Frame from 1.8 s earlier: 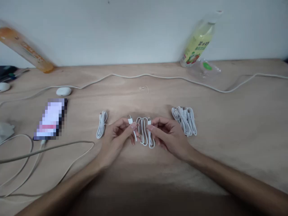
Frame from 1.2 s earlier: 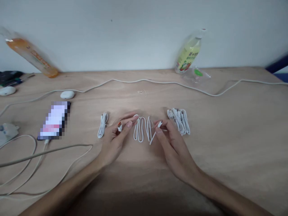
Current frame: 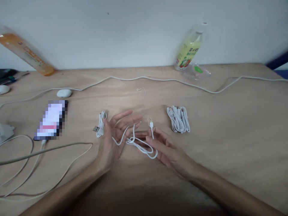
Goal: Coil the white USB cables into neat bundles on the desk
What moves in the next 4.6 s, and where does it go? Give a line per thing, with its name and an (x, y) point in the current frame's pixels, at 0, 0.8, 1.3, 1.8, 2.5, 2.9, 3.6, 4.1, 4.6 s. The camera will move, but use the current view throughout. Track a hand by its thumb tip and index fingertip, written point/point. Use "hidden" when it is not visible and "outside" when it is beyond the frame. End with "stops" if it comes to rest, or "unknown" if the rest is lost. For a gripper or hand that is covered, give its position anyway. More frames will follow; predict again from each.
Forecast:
white USB cable: (137, 143) (144, 138) (145, 133) (143, 139) (138, 130) (140, 132) (138, 131) stops
left hand: (105, 113)/(131, 113) (131, 148)/(150, 126) (140, 131)/(150, 128) (163, 159)/(164, 159) (141, 130)/(146, 121) (143, 130)/(151, 128) (140, 125)/(145, 128) (139, 126)/(144, 122) (138, 122)/(145, 117)
right hand: (145, 136)/(140, 136) (141, 142)/(159, 144) (143, 142)/(162, 153) (140, 148)/(162, 162) (157, 131)/(149, 142) (149, 132)/(149, 134) (153, 122)/(141, 135) (154, 122)/(142, 141) (161, 116)/(151, 126)

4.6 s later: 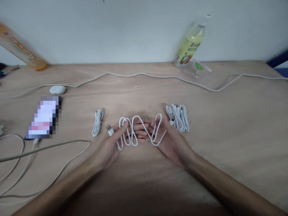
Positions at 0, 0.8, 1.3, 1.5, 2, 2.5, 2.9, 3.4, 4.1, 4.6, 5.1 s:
white USB cable: (135, 131) (136, 130) (138, 127) stops
left hand: (136, 121)/(143, 115) (130, 118)/(140, 112) (125, 113)/(140, 110) (125, 115)/(140, 111) (128, 118)/(142, 114) stops
right hand: (160, 115)/(150, 126) (155, 115)/(144, 124) (160, 112)/(148, 120) (159, 112)/(148, 121) (157, 113)/(147, 123) (156, 111)/(148, 122) (157, 112)/(146, 121) (160, 114)/(148, 123) (159, 113)/(147, 120) stops

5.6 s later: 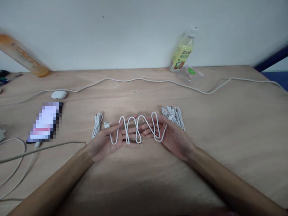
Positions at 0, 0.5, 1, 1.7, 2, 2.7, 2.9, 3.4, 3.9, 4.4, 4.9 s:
left hand: (126, 122)/(138, 114) (125, 119)/(135, 111) (123, 117)/(130, 106) (121, 115)/(132, 107) (124, 118)/(132, 108) (125, 119)/(136, 111) (125, 119)/(136, 111) (125, 119)/(138, 116) (125, 120)/(138, 114) (126, 119)/(138, 113) (125, 119)/(139, 116)
right hand: (155, 114)/(145, 121) (156, 113)/(144, 119) (154, 113)/(144, 119) (151, 118)/(145, 123) (149, 121)/(147, 123) (147, 124)/(142, 122) stops

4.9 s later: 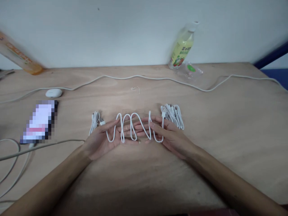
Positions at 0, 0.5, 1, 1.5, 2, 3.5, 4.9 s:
left hand: (123, 118)/(137, 115) (123, 119)/(136, 112) (121, 116)/(135, 112) (123, 120)/(136, 112) (99, 104)/(133, 114) (105, 108)/(135, 112) (104, 107)/(135, 114)
right hand: (145, 123)/(139, 122) (144, 122)/(139, 123) (146, 122)/(141, 121) (149, 117)/(140, 119) (152, 114)/(139, 119) (163, 105)/(138, 120) (162, 106)/(139, 119)

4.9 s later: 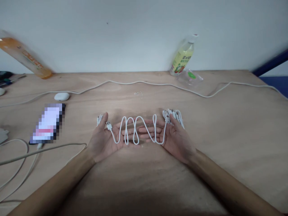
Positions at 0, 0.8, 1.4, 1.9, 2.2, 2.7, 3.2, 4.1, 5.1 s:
white USB cable: (135, 128) (134, 127) (139, 141) (138, 151) (139, 151) (140, 146) (140, 146) (140, 136) (142, 134)
right hand: (164, 111)/(142, 123) (160, 116)/(142, 120) (148, 132)/(133, 131) (136, 147)/(133, 134) (137, 143)/(137, 136) (141, 138)/(142, 133) (146, 135)/(142, 132) (158, 121)/(154, 121) (149, 133)/(144, 125)

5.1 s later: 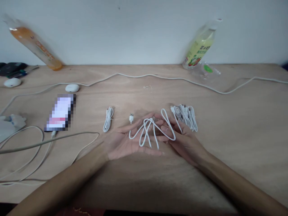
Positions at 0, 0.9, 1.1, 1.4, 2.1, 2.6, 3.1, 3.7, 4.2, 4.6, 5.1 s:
white USB cable: (152, 128) (149, 126) (148, 125) (147, 123) (141, 119) (142, 120) (145, 125) (144, 122) (139, 118) stops
left hand: (141, 120)/(156, 112) (133, 113)/(151, 108) (132, 112)/(150, 109) (130, 112)/(147, 109) (124, 112)/(138, 105) (122, 113)/(135, 104) (133, 121)/(145, 105) (134, 125)/(147, 106) (125, 122)/(140, 100) (125, 121)/(139, 100) (119, 118)/(132, 95)
right hand: (161, 127)/(154, 119) (170, 115)/(161, 121) (171, 116)/(163, 119) (170, 116)/(160, 117) (172, 115)/(157, 111) (174, 110)/(155, 110) (173, 111)/(154, 113) (161, 120)/(152, 108) (159, 110)/(147, 96) (159, 109)/(146, 102) (163, 109)/(151, 107)

